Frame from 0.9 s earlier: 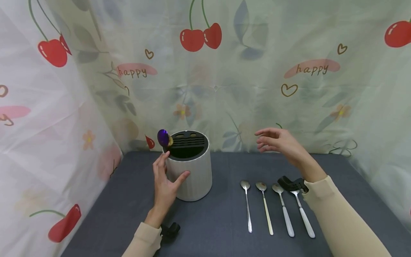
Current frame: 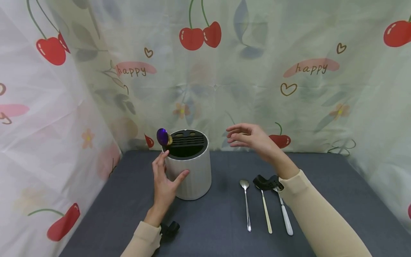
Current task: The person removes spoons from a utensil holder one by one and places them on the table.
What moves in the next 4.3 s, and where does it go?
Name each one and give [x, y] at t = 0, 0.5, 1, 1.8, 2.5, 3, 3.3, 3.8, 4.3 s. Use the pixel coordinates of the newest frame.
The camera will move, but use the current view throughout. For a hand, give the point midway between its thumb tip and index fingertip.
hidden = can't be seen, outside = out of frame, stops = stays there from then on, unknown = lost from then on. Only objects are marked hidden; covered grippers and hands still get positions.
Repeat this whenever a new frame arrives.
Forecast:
gold spoon with dark teal handle: [170, 140] [170, 140] [170, 140] [170, 140] [170, 140] [171, 141] [172, 141] [174, 140] [183, 137]
right hand: [228, 134] [215, 137] [208, 138] [188, 136] [173, 133] [172, 135] [172, 138] [176, 139] [186, 134]

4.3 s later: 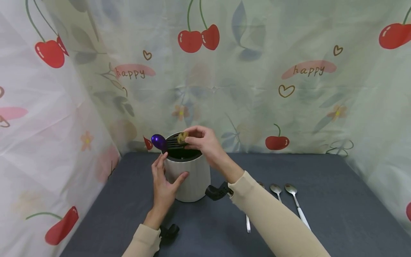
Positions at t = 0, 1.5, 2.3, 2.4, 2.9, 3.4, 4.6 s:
gold spoon with dark teal handle: [182, 139] [196, 142] [222, 135] [228, 134] [248, 141] [263, 154] [308, 171]
right hand: [185, 135] [207, 127] [242, 119] [247, 118] [265, 124] [278, 135] [314, 149]

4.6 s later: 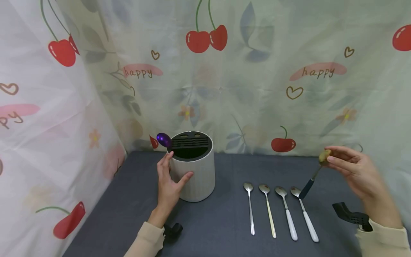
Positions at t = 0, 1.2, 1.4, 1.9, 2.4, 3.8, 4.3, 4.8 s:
gold spoon with dark teal handle: [315, 175] [320, 206] [319, 207] [319, 210] [319, 211] [317, 207] stops
right hand: [322, 152] [307, 178] [307, 180] [306, 186] [307, 185] [298, 159] [288, 155] [273, 149]

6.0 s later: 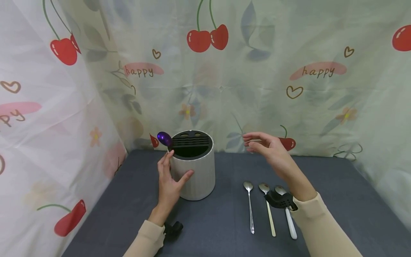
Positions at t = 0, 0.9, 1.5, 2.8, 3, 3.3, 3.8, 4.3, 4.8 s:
purple metallic spoon: [165, 140] [165, 140] [165, 140] [165, 140] [165, 140] [163, 141] [171, 139] [190, 133] [209, 134]
right hand: [244, 140] [227, 138] [209, 138] [174, 131] [168, 132] [166, 136] [171, 135] [191, 129] [213, 127]

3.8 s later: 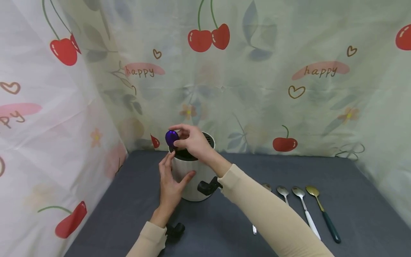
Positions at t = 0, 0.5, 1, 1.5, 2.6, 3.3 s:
purple metallic spoon: [172, 139] [191, 133] [210, 134] [228, 137] [271, 152] [309, 172]
right hand: [173, 135] [193, 129] [215, 127] [241, 125] [283, 130] [302, 145]

